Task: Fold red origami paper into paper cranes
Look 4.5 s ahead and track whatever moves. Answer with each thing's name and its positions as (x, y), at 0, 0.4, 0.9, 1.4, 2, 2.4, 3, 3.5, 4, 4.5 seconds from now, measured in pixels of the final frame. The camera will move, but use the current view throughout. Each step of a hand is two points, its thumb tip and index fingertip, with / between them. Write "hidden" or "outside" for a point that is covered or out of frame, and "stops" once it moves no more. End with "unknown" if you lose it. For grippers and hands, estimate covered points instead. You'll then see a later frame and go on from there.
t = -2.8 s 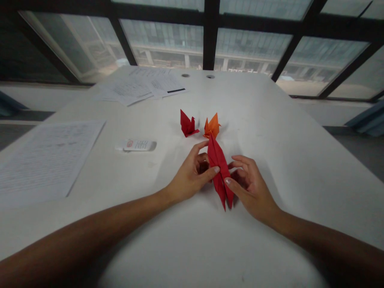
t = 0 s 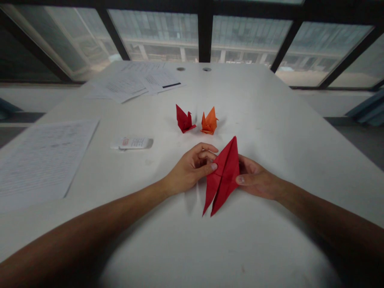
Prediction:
red origami paper sheet: (223, 176) (220, 174) (220, 175) (218, 169) (218, 167) (221, 167) (223, 162) (225, 163) (224, 163) (224, 171)
left hand: (220, 166)/(216, 155) (220, 164)/(217, 155) (218, 163)/(215, 154) (215, 160)/(211, 152) (209, 160)/(216, 161) (218, 172)/(226, 159) (217, 162)/(217, 146) (218, 162)/(214, 163) (218, 160)/(215, 165) (219, 165)/(219, 170)
right hand: (237, 182)/(222, 159) (239, 176)/(227, 167) (232, 181)/(223, 168) (230, 177)/(227, 163) (228, 162)/(226, 165) (227, 169)/(232, 159) (232, 160)/(231, 145) (232, 158)/(234, 156) (228, 169)/(233, 166) (230, 166)/(236, 172)

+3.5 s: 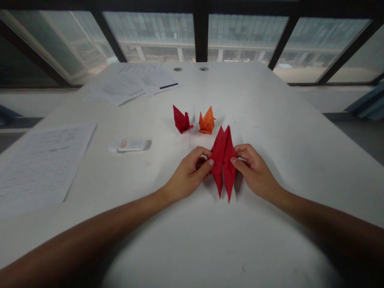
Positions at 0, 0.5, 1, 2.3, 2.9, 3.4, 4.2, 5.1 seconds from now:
red origami paper sheet: (223, 162) (223, 163) (222, 170) (221, 165) (216, 173) (220, 171) (223, 172) (221, 164)
left hand: (217, 161)/(212, 163) (216, 160)/(214, 165) (218, 164)/(217, 170) (208, 160)/(210, 159) (211, 157)/(208, 157) (211, 156)/(212, 142) (211, 173)/(213, 173) (203, 164)/(208, 155)
right hand: (231, 158)/(232, 155) (227, 168)/(231, 165) (228, 165)/(235, 171) (233, 162)/(233, 159) (224, 170)/(227, 172) (226, 163)/(229, 166) (229, 164)/(231, 166) (234, 164)/(234, 159)

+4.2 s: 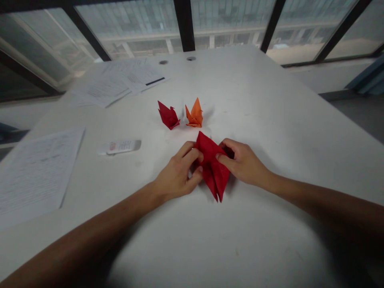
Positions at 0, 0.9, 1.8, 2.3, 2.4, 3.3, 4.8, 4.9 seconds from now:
red origami paper sheet: (213, 164) (211, 157) (209, 154) (205, 150) (204, 148) (212, 163) (208, 157) (210, 160)
left hand: (200, 167)/(202, 166) (192, 158)/(196, 149) (199, 149)/(197, 141) (200, 153)/(198, 147) (199, 151)/(196, 147) (192, 146)/(200, 146) (199, 157)/(204, 137) (200, 161)/(210, 142)
right hand: (219, 156)/(220, 158) (224, 155)/(223, 151) (228, 157)/(218, 159) (217, 152)/(221, 144) (218, 154)/(221, 150) (217, 158)/(223, 162) (218, 161)/(217, 149) (220, 162)/(220, 139)

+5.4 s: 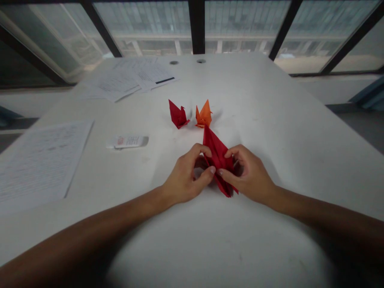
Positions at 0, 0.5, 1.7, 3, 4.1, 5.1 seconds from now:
red origami paper sheet: (218, 162) (219, 157) (222, 159) (221, 184) (219, 176) (222, 179)
left hand: (212, 169)/(210, 160) (213, 172)/(209, 135) (217, 174)/(217, 134) (218, 172)/(222, 148) (214, 174)/(221, 153) (208, 167)/(222, 165)
right hand: (220, 171)/(225, 159) (226, 163)/(230, 159) (223, 161)/(228, 157) (229, 157)/(231, 162) (239, 158)/(235, 147) (228, 154)/(226, 162)

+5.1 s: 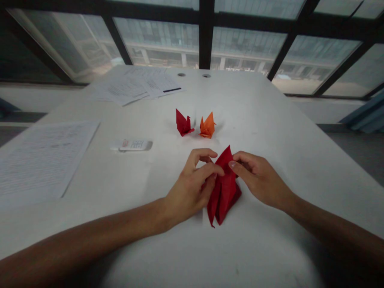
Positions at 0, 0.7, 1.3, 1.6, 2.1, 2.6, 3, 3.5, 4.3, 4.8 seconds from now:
red origami paper sheet: (223, 188) (222, 188) (221, 189) (219, 178) (216, 176) (217, 172) (215, 173) (222, 164) (220, 159) (224, 164)
left hand: (211, 175)/(224, 174) (214, 184)/(229, 177) (214, 186)/(229, 162) (210, 175)/(218, 147) (202, 169)/(211, 166) (203, 164)/(208, 160) (199, 162)/(206, 158) (211, 170)/(207, 154) (195, 156)/(201, 145) (189, 142)/(188, 134)
right hand: (230, 164)/(227, 172) (226, 168)/(221, 156) (222, 180)/(229, 181) (232, 176)/(237, 184) (234, 168)/(228, 166) (229, 168)/(227, 162) (232, 167)/(228, 159) (235, 163)/(229, 156) (240, 156)/(235, 146) (250, 152)/(243, 151)

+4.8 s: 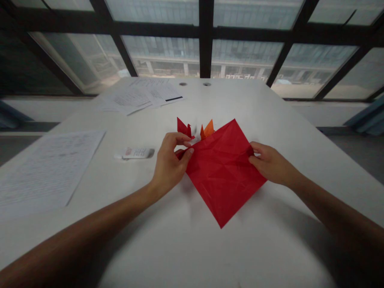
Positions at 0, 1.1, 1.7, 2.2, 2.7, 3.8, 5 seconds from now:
red origami paper sheet: (224, 171) (226, 176) (219, 171) (217, 162) (216, 154) (215, 164) (219, 165)
left hand: (189, 149)/(189, 142) (213, 199)/(222, 170) (193, 183)/(213, 167) (196, 181)/(209, 161) (194, 163)/(196, 139) (211, 183)/(214, 161) (207, 183)/(212, 178)
right hand: (250, 158)/(243, 157) (230, 175)/(231, 161) (247, 167)/(234, 165) (244, 161)/(240, 161) (245, 161)/(248, 141) (229, 188)/(218, 169) (241, 159)/(248, 148)

